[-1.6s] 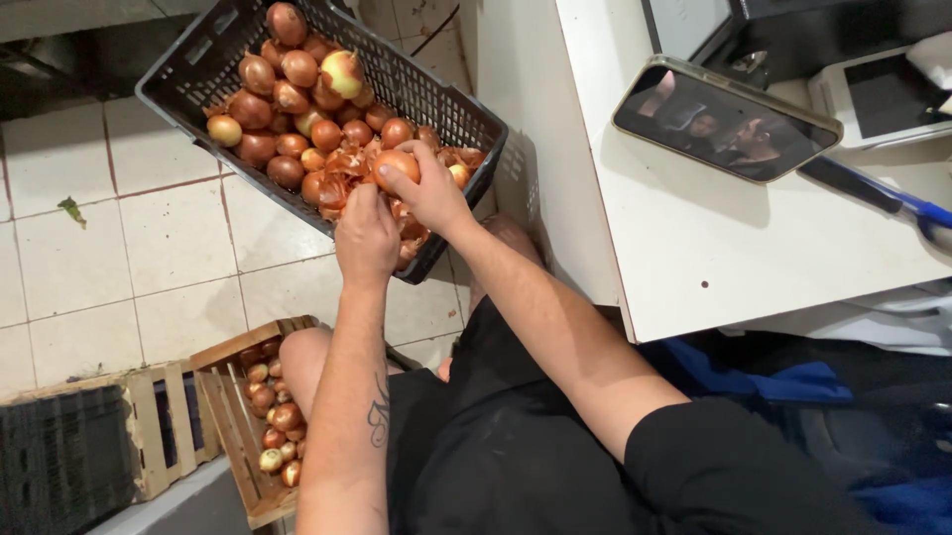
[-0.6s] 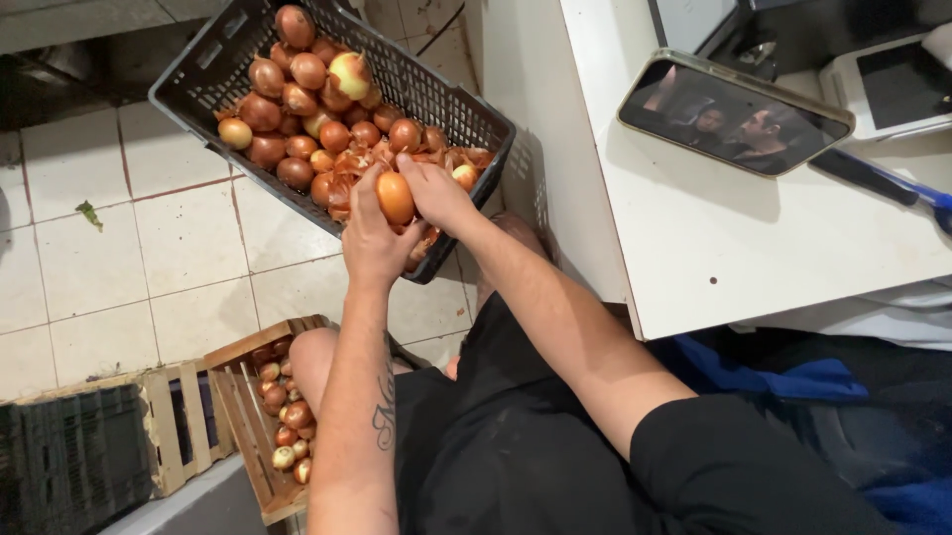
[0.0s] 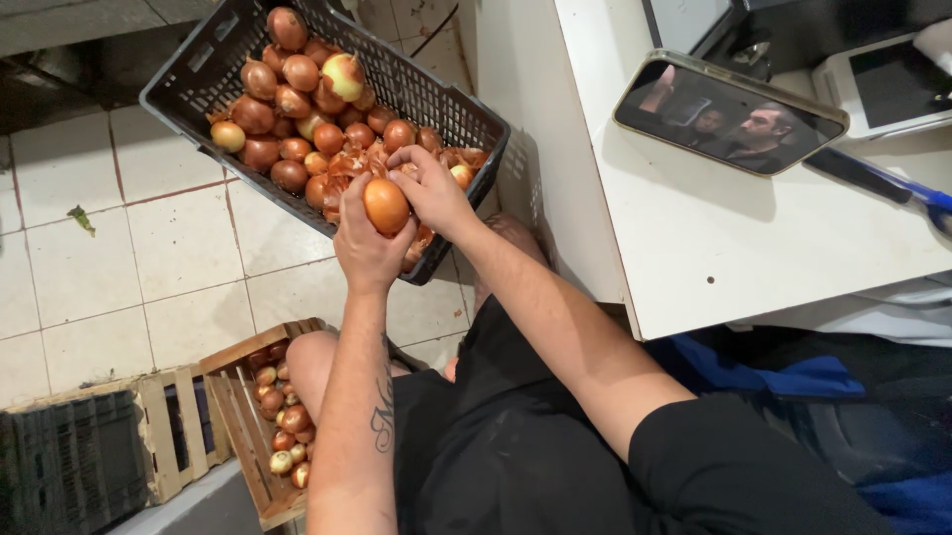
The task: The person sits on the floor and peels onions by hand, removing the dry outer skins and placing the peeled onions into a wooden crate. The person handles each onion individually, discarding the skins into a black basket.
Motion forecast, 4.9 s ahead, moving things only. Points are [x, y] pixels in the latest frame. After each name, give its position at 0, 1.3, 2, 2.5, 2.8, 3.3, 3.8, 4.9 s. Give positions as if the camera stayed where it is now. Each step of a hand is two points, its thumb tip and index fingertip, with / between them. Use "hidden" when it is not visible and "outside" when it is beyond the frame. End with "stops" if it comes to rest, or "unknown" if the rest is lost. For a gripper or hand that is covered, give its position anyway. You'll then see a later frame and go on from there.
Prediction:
orange-brown onion: [385, 205] [395, 214] [268, 457] [336, 491] [310, 447] hidden hidden hidden
reddish-brown onion: [399, 134] [399, 134] hidden hidden hidden hidden hidden [371, 192]
left hand: [414, 219]/[367, 177] [416, 229]/[387, 184] [235, 455]/[254, 450] [320, 467]/[326, 479] [274, 495]/[257, 503] [228, 303]/[201, 277] [400, 155]/[411, 130] [355, 168]/[355, 161]
right hand: [392, 171]/[389, 156] [399, 169]/[389, 167] [386, 213]/[385, 208] [382, 217]/[397, 215] [380, 221]/[383, 217] [391, 233]/[387, 227] [380, 237]/[389, 232] [379, 233]/[380, 181]

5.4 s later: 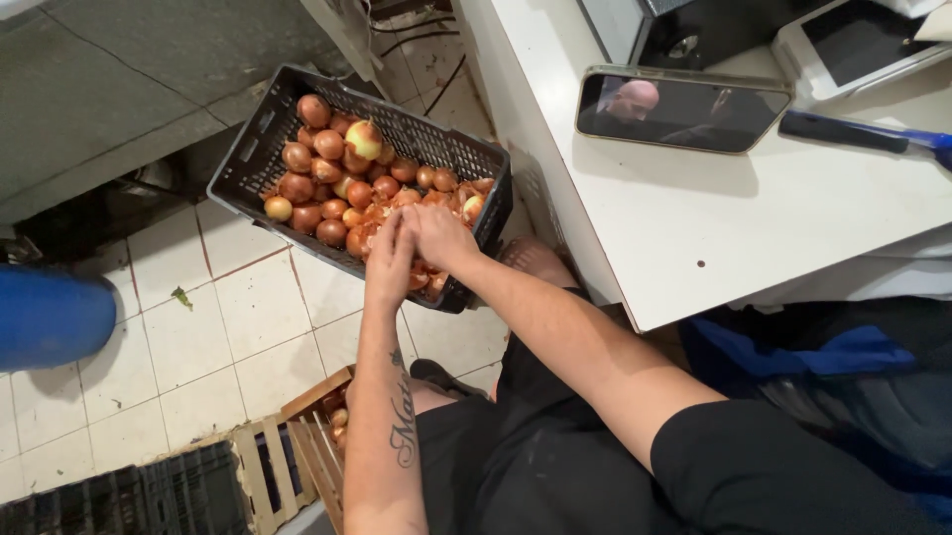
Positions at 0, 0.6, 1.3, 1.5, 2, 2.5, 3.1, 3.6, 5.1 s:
reddish-brown onion: [397, 240] [397, 246] [400, 233] [398, 228] [394, 217] [396, 245] [406, 239] [330, 349] hidden
left hand: [410, 229]/[403, 210] [375, 223]/[388, 223] [375, 233]/[377, 216] [373, 228]/[377, 222] [385, 232]/[366, 211] [424, 246]/[395, 220] [429, 259]/[382, 214] [307, 348]/[314, 334] [376, 151]/[358, 118]
right hand: [401, 212]/[408, 226] [389, 217]/[396, 205] [410, 205]/[403, 206] [399, 223]/[394, 209] [396, 218]/[392, 206] [407, 220]/[405, 223] [403, 216]/[395, 217] [400, 268]/[399, 260] [397, 258]/[414, 254]

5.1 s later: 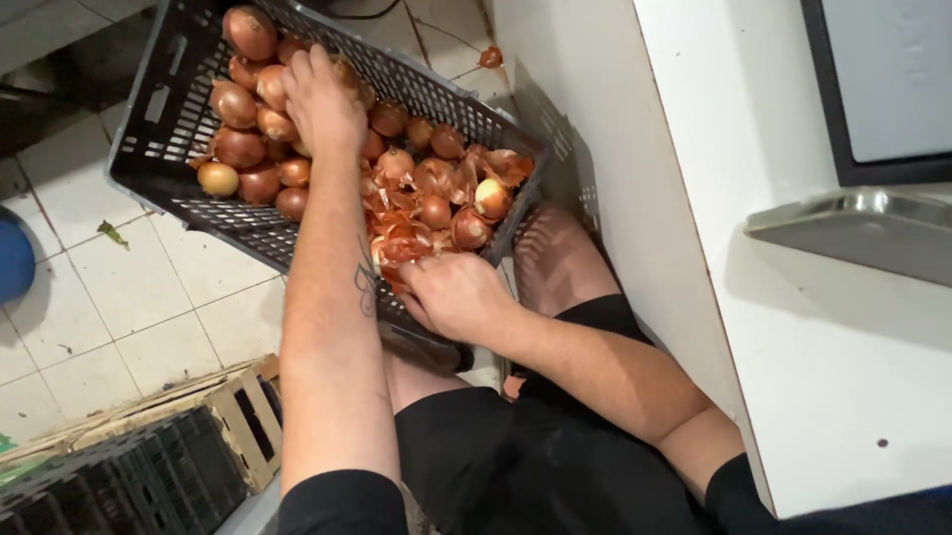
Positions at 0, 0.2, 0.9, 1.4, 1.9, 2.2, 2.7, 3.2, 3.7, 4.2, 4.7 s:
large pale yellow onion: [341, 80] [344, 93] [387, 247] [383, 268] [392, 270] [404, 274] [425, 250] [410, 259] [400, 253] [352, 345] [306, 522]
left hand: [350, 103]/[320, 54] [372, 117]/[330, 70] [416, 251]/[369, 218] [409, 260]/[372, 232] [390, 235]/[381, 216] [373, 252]/[397, 233] [405, 262]/[392, 232] [395, 256]/[380, 229] [436, 281]/[381, 246] [394, 372]/[310, 330] outside/[297, 507]
right hand: [400, 293]/[422, 287] [405, 285]/[394, 242] [404, 289]/[398, 220] [401, 307]/[390, 244] [416, 290]/[400, 264] [394, 333]/[393, 258] [422, 295]/[423, 239] [413, 303]/[409, 247] [438, 259]/[417, 228] [422, 320]/[386, 288] [395, 353]/[395, 317]

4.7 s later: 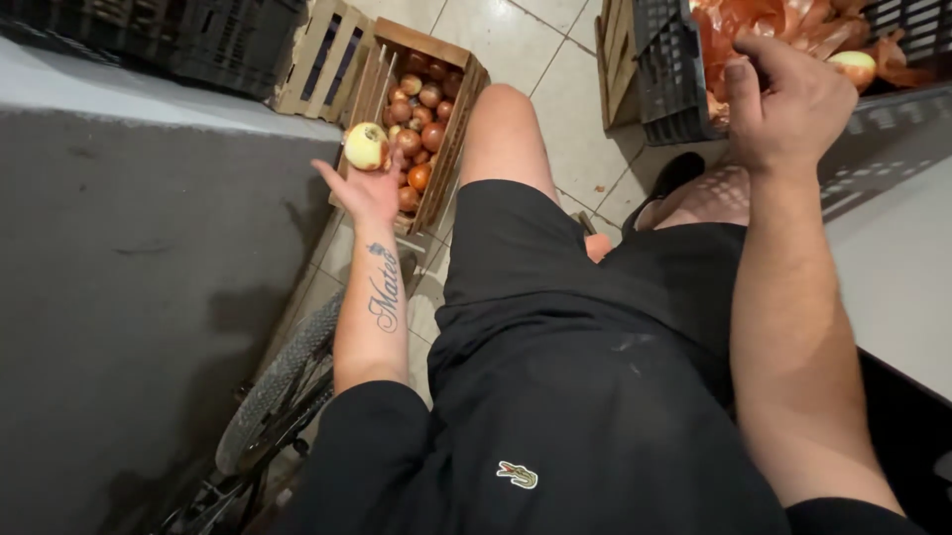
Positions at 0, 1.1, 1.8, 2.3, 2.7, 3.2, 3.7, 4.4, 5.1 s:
small orange onion: hidden hidden hidden outside [842, 5] [823, 1] outside outside outside
left hand: [315, 160]/[362, 131] [826, 7]/outside [768, 11]/outside outside [817, 58]/outside [772, 44]/outside [793, 20]/outside outside outside
right hand: [735, 60]/[733, 42] [630, 214]/[633, 197] [852, 6]/outside outside outside outside outside [824, 7]/outside [854, 29]/outside

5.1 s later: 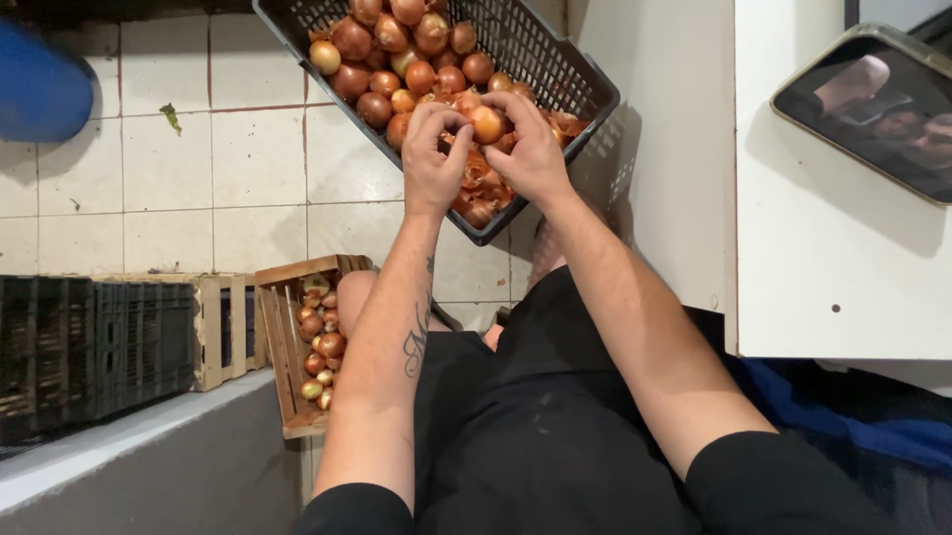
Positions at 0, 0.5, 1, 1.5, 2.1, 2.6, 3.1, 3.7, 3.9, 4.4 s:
left hand: [466, 125]/[465, 127] [467, 120]/[464, 96] [471, 131]/[476, 123] [468, 131]/[467, 133] [479, 132]/[469, 103] [461, 128]/[466, 108] [472, 135]/[464, 107] [463, 135]/[466, 109] [458, 131]/[463, 108] [451, 125]/[452, 128]
right hand: [493, 149]/[483, 104] [492, 147]/[484, 105] [485, 148]/[480, 111] [485, 148]/[480, 111] [508, 108]/[495, 94] [499, 109]/[481, 109] [479, 130]/[477, 111] [478, 128]/[479, 110] [482, 126]/[482, 107] [489, 134]/[483, 112]

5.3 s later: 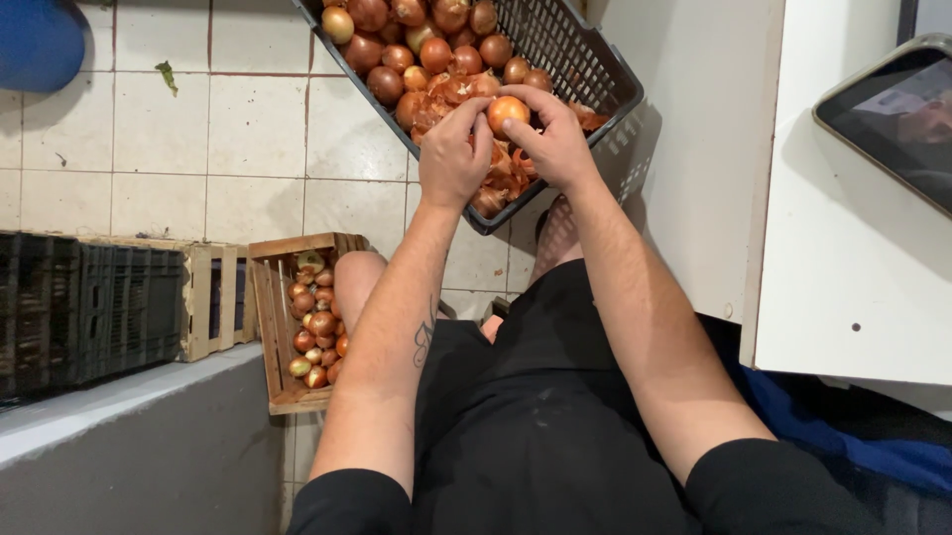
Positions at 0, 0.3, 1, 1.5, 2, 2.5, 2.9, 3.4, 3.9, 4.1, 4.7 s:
left hand: [482, 116]/[491, 101] [487, 119]/[489, 106] [464, 107]/[466, 115] [477, 109]/[476, 108] [489, 119]/[491, 92] [480, 117]/[490, 107] [484, 118]/[493, 102] [493, 102]/[493, 91] [484, 107]/[482, 104] [478, 113]/[477, 108] [488, 112]/[488, 98]
right hand: [503, 119]/[497, 91] [501, 121]/[495, 94] [522, 133]/[505, 103] [515, 137]/[505, 104] [513, 133]/[510, 95] [516, 135]/[504, 100] [515, 134]/[506, 96] [508, 123]/[516, 76] [497, 126]/[508, 83] [508, 132]/[509, 88] [508, 131]/[500, 88]

